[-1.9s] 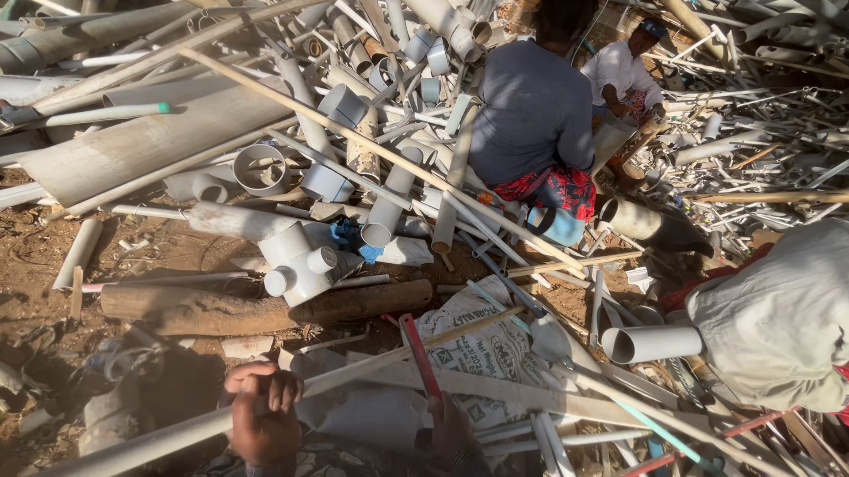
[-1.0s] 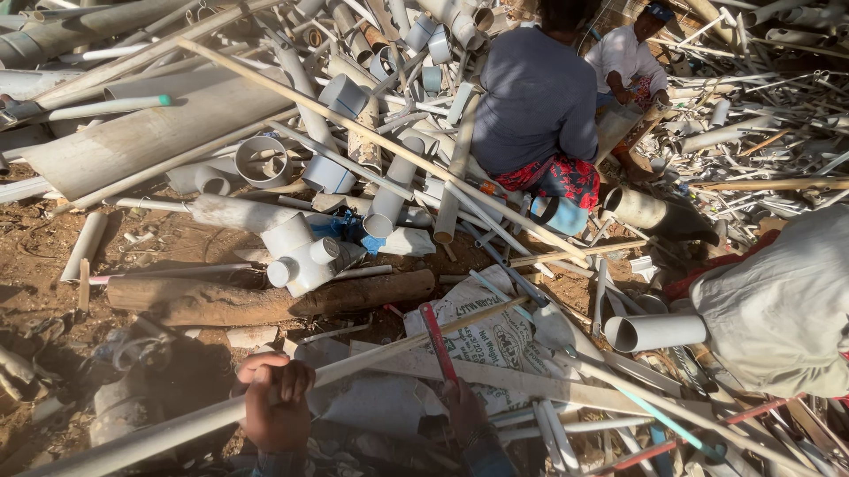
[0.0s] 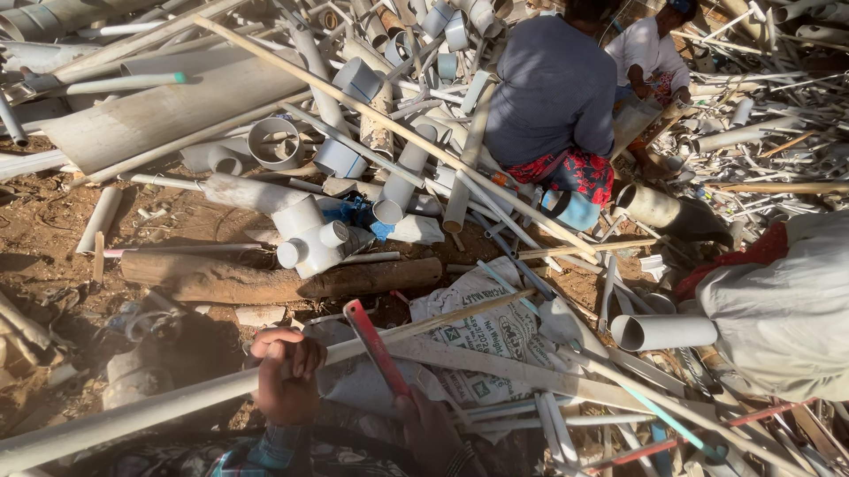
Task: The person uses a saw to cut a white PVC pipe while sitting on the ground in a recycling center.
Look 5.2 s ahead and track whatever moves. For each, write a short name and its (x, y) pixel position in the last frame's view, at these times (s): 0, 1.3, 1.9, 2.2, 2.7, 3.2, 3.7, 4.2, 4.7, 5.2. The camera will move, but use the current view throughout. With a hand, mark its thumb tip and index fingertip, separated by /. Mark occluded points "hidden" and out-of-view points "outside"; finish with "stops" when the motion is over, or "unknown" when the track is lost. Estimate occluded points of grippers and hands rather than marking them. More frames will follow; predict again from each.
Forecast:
long white PVC pipe: (334, 354) (340, 347) (340, 348) (345, 350) (350, 352) (359, 359) (372, 366) (368, 359) (375, 354) (376, 355)
red hacksaw blade: (377, 350) (381, 356) (442, 323) (407, 334) (452, 327) (481, 346) (466, 348) (472, 350) (460, 352) (493, 353)
left hand: (278, 347)/(296, 339) (281, 350)/(306, 343) (284, 353)/(307, 348) (294, 359)/(319, 355) (299, 360)/(323, 355) (309, 350)/(330, 346) (329, 356)/(348, 355) (326, 354)/(347, 353) (333, 356)/(356, 355) (334, 355)/(356, 353)
right hand: (416, 389)/(416, 389) (425, 389)/(417, 401) (453, 358)/(448, 372) (434, 375)/(429, 384) (463, 362)/(457, 369) (466, 395)/(480, 365) (486, 396)/(491, 369) (487, 404)/(493, 375) (479, 407)/(484, 374) (495, 396)/(504, 371)

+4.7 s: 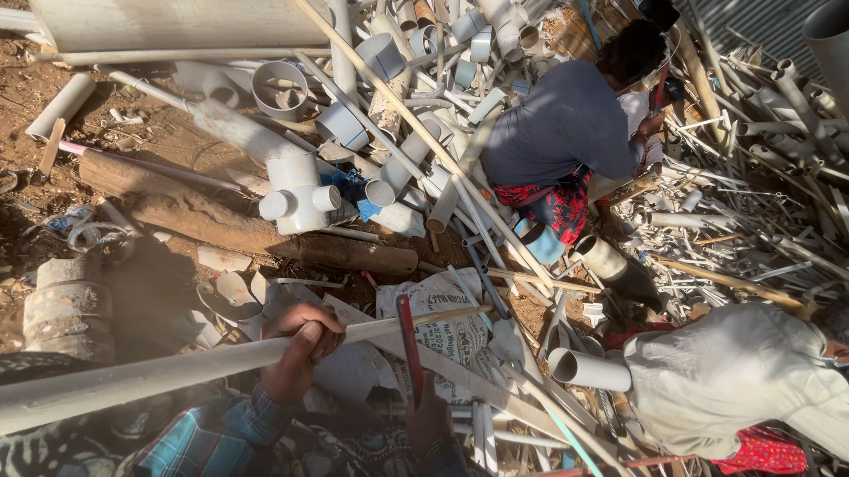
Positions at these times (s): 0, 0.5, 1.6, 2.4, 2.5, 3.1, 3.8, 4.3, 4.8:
long white PVC pipe: (354, 333) (356, 335) (351, 334) (328, 325) (326, 323) (337, 332) (325, 315) (321, 316) (333, 322)
red hacksaw blade: (410, 347) (442, 357) (387, 360) (405, 348) (408, 351) (384, 365) (431, 331) (376, 346) (383, 333)
left hand: (310, 323)/(333, 328) (312, 323)/(335, 327) (307, 327)/(331, 331) (274, 295)/(281, 285) (258, 295)/(259, 280) (277, 321)/(307, 308) (260, 304)/(290, 295) (254, 292)/(278, 287) (269, 309)/(296, 305)
right hand: (413, 405)/(427, 375) (433, 399)/(447, 377) (417, 406)/(405, 422) (416, 396)/(407, 409) (419, 395)/(410, 408) (440, 390)/(430, 412) (435, 372)/(427, 393) (407, 387)/(395, 402) (398, 382)/(388, 403)

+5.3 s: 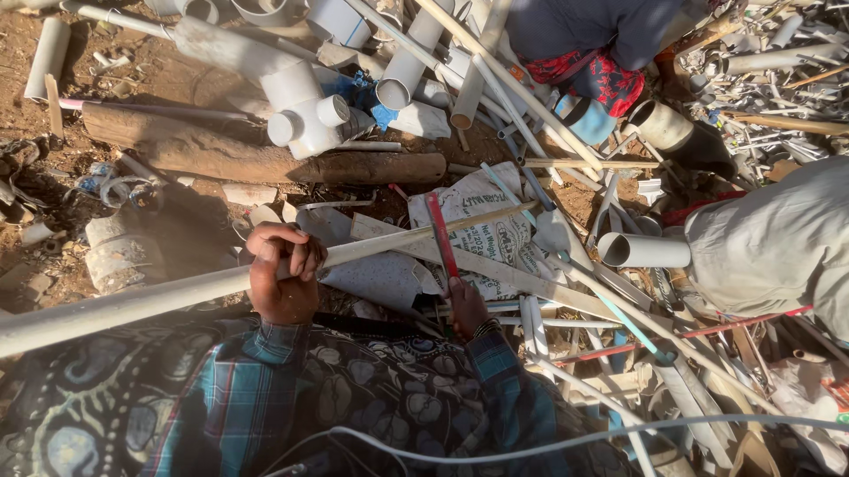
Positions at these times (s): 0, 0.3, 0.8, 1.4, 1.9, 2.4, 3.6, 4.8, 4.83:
long white PVC pipe: (336, 254) (340, 255) (340, 256) (351, 260) (308, 251) (313, 243) (320, 250) stops
red hacksaw blade: (442, 236) (387, 233) (428, 226) (421, 214) (360, 252) (413, 238) (375, 235) (421, 216) (395, 219)
left hand: (271, 250)/(299, 242) (275, 255)/(307, 249) (282, 256)/(313, 252) (289, 267)/(324, 262) (214, 230)/(239, 224) (222, 225)/(238, 222) (241, 232)/(255, 228) (246, 238)/(266, 232) (245, 237)/(265, 231)
right hand: (451, 278)/(444, 298) (426, 285)/(417, 299) (438, 271)/(430, 283) (439, 269)/(433, 277) (412, 294)/(412, 291) (421, 281)/(421, 280) (406, 281)/(398, 290) (425, 263)/(416, 272) (407, 273)/(399, 279)

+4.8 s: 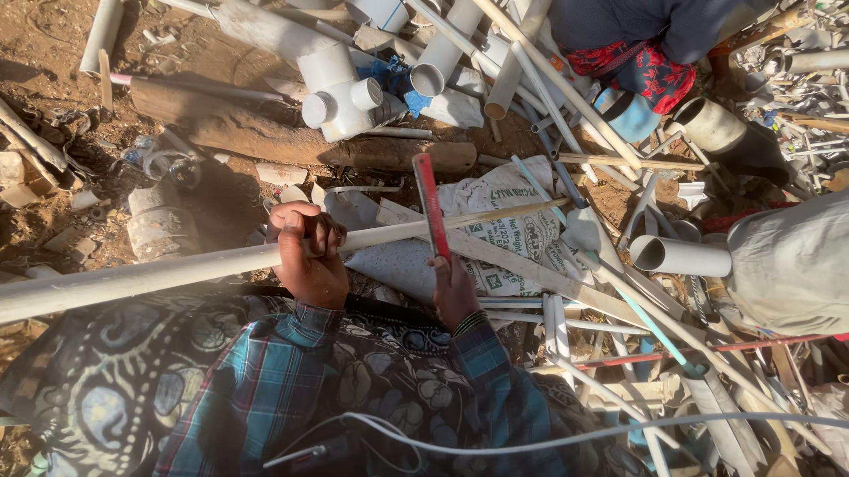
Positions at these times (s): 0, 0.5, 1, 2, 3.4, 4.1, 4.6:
long white PVC pipe: (361, 238) (368, 232) (356, 216) (346, 217) (354, 253) (353, 251) (360, 242)
red hacksaw blade: (431, 207) (488, 205) (445, 199) (383, 205) (501, 257) (446, 199) (458, 210)
left hand: (286, 217)/(305, 212) (309, 214)/(284, 180) (278, 196)/(281, 185) (266, 200)/(266, 185) (299, 224)/(303, 224) (307, 226)/(309, 227) (313, 199)/(324, 187)
right hand: (440, 262)/(431, 267) (477, 245)/(464, 255) (448, 248)/(439, 257) (398, 271)/(394, 274) (487, 295)/(477, 292) (444, 264)/(433, 264) (447, 268)/(439, 268)

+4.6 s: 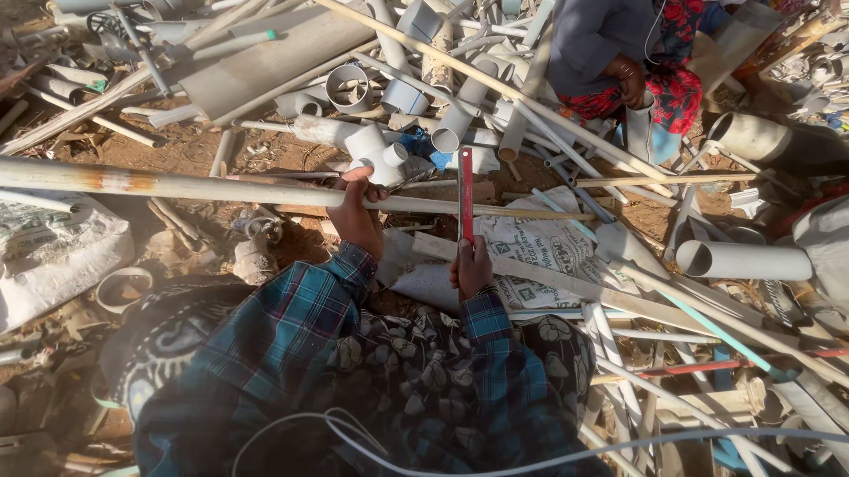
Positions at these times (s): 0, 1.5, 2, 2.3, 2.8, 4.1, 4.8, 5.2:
long white PVC pipe: (391, 203) (385, 225) (431, 208) (413, 192) (393, 196) (382, 209) (381, 218) (380, 218)
red hacksaw blade: (466, 195) (434, 245) (458, 230) (500, 217) (422, 249) (421, 232) (489, 227) (490, 228)
left hand: (361, 176)/(366, 169) (353, 214)/(361, 212) (398, 241)/(406, 234) (374, 196)/(383, 198) (351, 183)/(357, 179) (333, 197)/(343, 192) (332, 206)/(340, 206) (327, 211)/(334, 207)
right hand: (464, 238)/(460, 242) (450, 275)/(446, 274) (486, 266)/(477, 269) (497, 250)/(496, 263) (445, 287)/(444, 288) (437, 275)/(441, 276) (482, 254)/(487, 265) (484, 257)/(491, 266)

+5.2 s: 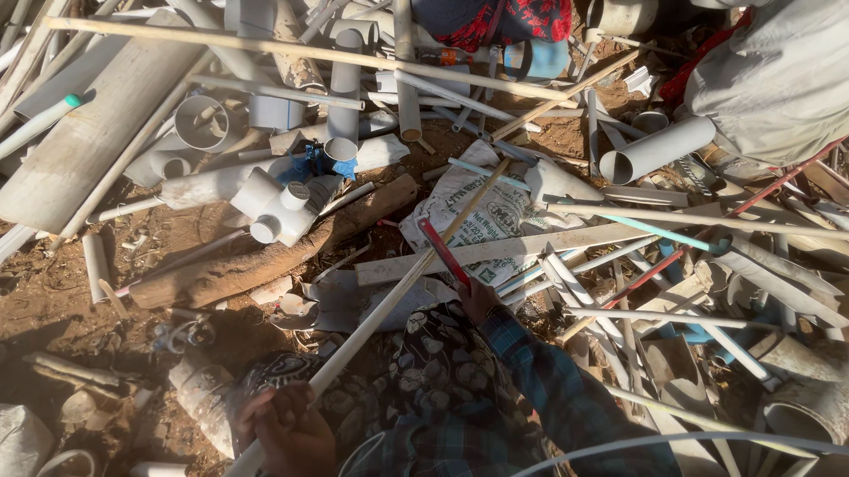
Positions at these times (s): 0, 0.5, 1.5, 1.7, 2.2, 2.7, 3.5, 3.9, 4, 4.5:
long white PVC pipe: (326, 374) (321, 366) (344, 384) (330, 394) (338, 393) (275, 427) (289, 425) (288, 448) (290, 457) (313, 451)
red hacksaw blade: (444, 253) (368, 333) (377, 312) (417, 274) (381, 306) (393, 319) (399, 315) (415, 305) (397, 328) (459, 276)
left hand: (260, 411)/(266, 405) (266, 392)/(261, 381) (281, 414)/(290, 405) (272, 423)/(281, 414) (286, 423)/(299, 415) (181, 476)/(190, 468) (212, 469)/(224, 453) outside outside outside
right hand: (453, 289)/(463, 291) (404, 371)/(409, 348) (414, 347)/(420, 344) (440, 304)/(445, 300) (424, 341)/(428, 336) (436, 351)/(438, 339) (442, 351)/(445, 339) (449, 334)/(455, 330) (434, 353)/(438, 348) (469, 303)/(475, 306)

